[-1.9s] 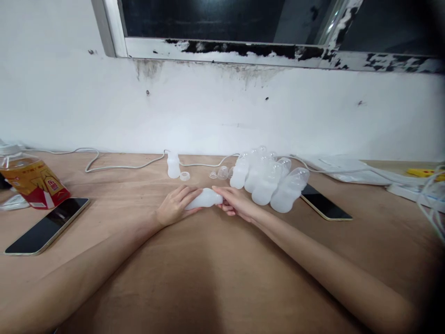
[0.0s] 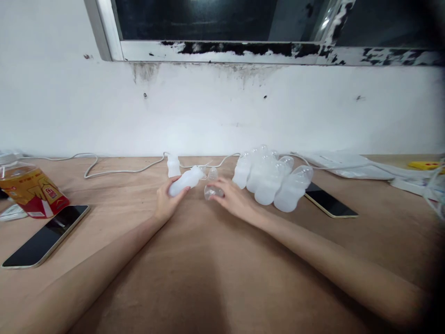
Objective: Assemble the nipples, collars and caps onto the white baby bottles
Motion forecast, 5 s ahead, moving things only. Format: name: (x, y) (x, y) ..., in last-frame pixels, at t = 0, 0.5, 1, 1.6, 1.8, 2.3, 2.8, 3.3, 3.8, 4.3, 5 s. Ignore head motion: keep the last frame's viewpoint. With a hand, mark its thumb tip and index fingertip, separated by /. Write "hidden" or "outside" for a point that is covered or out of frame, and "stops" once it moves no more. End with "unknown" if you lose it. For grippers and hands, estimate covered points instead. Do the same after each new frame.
white baby bottle: (185, 182) (191, 190) (195, 193) (200, 199) (198, 205) (224, 197) (244, 186) (246, 185) stops
clear dome cap: (212, 192) (223, 188) (222, 189) (227, 194) (225, 196) (233, 185) (248, 165) (251, 165) stops
left hand: (188, 188)/(182, 179) (193, 194)/(190, 186) (197, 200)/(195, 189) (204, 202)/(203, 195) (202, 197)/(205, 203) (210, 204)/(207, 197) (202, 205)/(203, 202) (205, 212)/(208, 201) (204, 220)/(210, 201) unknown
right hand: (212, 194)/(206, 186) (230, 187)/(225, 182) (228, 189)/(224, 183) (221, 203)/(219, 188) (220, 207)/(218, 191) (225, 194)/(230, 174) (247, 178)/(249, 160) (235, 183)/(229, 167) (212, 225)/(205, 205) (211, 225)/(205, 205) (202, 178)/(208, 166)

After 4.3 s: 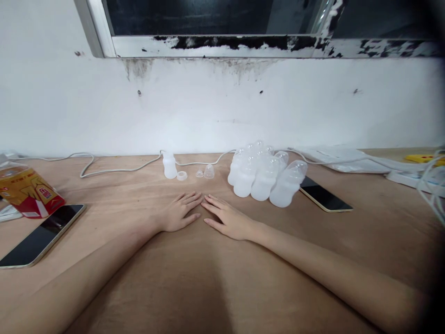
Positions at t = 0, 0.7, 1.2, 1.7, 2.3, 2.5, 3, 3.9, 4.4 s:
translucent screw collar: (181, 175) (182, 175) (188, 186) (193, 191) (193, 185) (193, 185) (196, 189) (204, 197) (205, 194)
clear silicone nipple: (200, 173) (199, 173) (197, 182) (203, 192) (210, 197) (210, 189) (211, 186) (207, 195) (205, 194)
right hand: (206, 221)/(201, 202) (198, 175)/(204, 163) (198, 179)/(198, 181) (208, 197)/(205, 192) (204, 201)/(207, 197) (210, 189)/(206, 184) (211, 188)/(214, 175) (205, 199)/(204, 191) (206, 193)/(203, 187)

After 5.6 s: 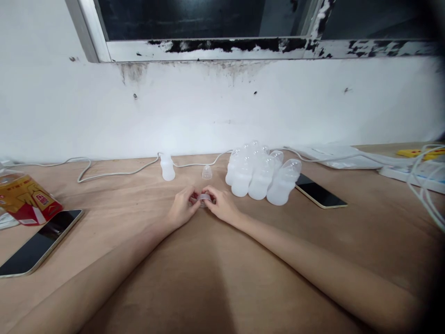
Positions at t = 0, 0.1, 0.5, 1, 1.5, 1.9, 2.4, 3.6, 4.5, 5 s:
white baby bottle: (168, 168) (168, 168) (168, 168) (168, 168) (168, 168) (168, 168) (168, 168) hidden (194, 194) (196, 200)
translucent screw collar: (204, 197) (205, 197) (203, 194) (202, 196) (203, 193) (202, 195) (200, 194) (212, 184) (207, 192) (208, 197)
clear silicone nipple: (204, 200) (205, 200) (203, 197) (202, 198) (203, 196) (202, 198) (200, 197) (214, 185) (213, 191) (214, 197)
right hand: (205, 199)/(201, 195) (206, 199)/(200, 195) (207, 199)/(197, 190) (204, 201)/(197, 193) (204, 199)/(198, 189) (206, 199)/(197, 190) (203, 195)/(196, 189) (211, 183)/(212, 182) (204, 202)/(204, 185) (203, 197)/(208, 195)

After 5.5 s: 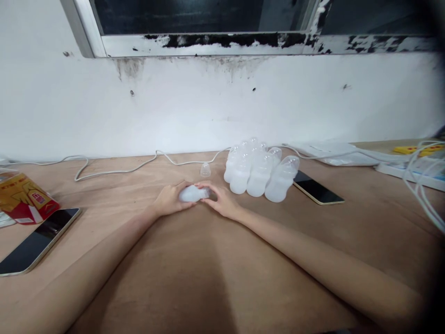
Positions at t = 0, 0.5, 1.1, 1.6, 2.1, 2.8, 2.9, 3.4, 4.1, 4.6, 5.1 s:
white baby bottle: (191, 194) (193, 197) (191, 194) (191, 196) (183, 200) (181, 201) (186, 197) (195, 194) (192, 182) (193, 185) (193, 186)
translucent screw collar: (204, 193) (206, 194) (205, 191) (205, 195) (202, 198) (202, 199) (203, 198) (206, 192) (211, 186) stops
left hand: (194, 203)/(194, 187) (196, 207)/(195, 189) (195, 204)/(195, 187) (195, 207)/(194, 190) (191, 196)/(191, 200) (190, 199)/(192, 199) (192, 204)/(194, 192) (195, 199)/(197, 185) (189, 191)/(186, 169) (188, 191)/(187, 176) (188, 196)/(186, 179)
right hand: (202, 200)/(197, 188) (202, 193)/(201, 185) (201, 198)/(200, 185) (202, 203)/(199, 191) (202, 205)/(196, 193) (200, 208)/(197, 194) (200, 200)/(200, 194) (201, 190)/(200, 186) (202, 194)/(201, 176) (207, 189)/(204, 179) (208, 188)/(204, 182)

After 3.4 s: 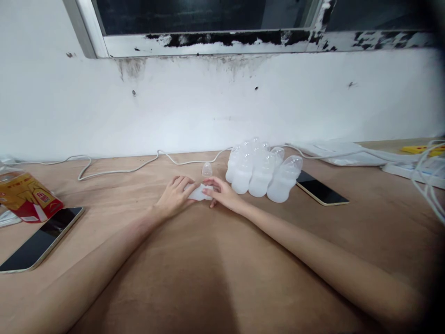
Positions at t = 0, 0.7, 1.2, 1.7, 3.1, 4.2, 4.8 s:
white baby bottle: (197, 194) (194, 181) (194, 185) (194, 185) (188, 184) (192, 195) (194, 200)
translucent screw collar: (208, 192) (213, 186) (212, 187) (213, 185) (201, 175) (207, 189) (210, 195)
clear silicone nipple: (215, 193) (219, 187) hidden hidden (206, 170) (213, 186) hidden
clear dome cap: (207, 170) (207, 170) (207, 170) (207, 170) (216, 197) (221, 186) (219, 192)
left hand: (197, 198)/(199, 185) (191, 191)/(188, 169) (190, 191)/(189, 175) (190, 195)/(188, 179) (189, 193)/(187, 181) (191, 204)/(194, 186) (195, 205)/(198, 197)
right hand: (203, 190)/(202, 186) (204, 194)/(203, 176) (209, 189)/(206, 179) (210, 188)/(205, 182) (218, 199)/(214, 192) (221, 192)/(221, 181) (217, 200)/(215, 185)

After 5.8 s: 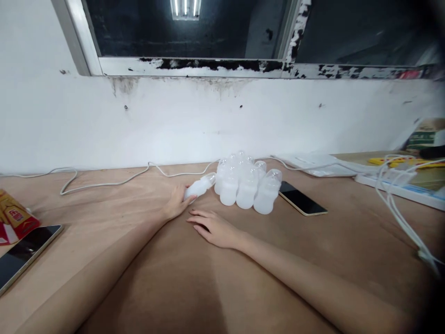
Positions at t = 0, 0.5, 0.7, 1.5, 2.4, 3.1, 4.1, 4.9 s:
white baby bottle: (198, 188) (204, 189) (211, 187) (213, 188) (213, 188) (213, 188) (185, 193) (184, 223)
translucent screw collar: (207, 182) (204, 178) (211, 176) (215, 176) (215, 176) (215, 176) (184, 180) hidden
clear dome cap: (211, 178) (205, 171) (212, 169) (216, 169) (216, 169) (216, 169) (184, 174) (196, 224)
left hand: (194, 195)/(190, 187) (205, 196)/(204, 187) (212, 196)/(210, 186) (181, 227)/(186, 211) (180, 230)/(185, 212) (206, 190)/(197, 175) (190, 200)/(185, 186) (197, 234)/(187, 216)

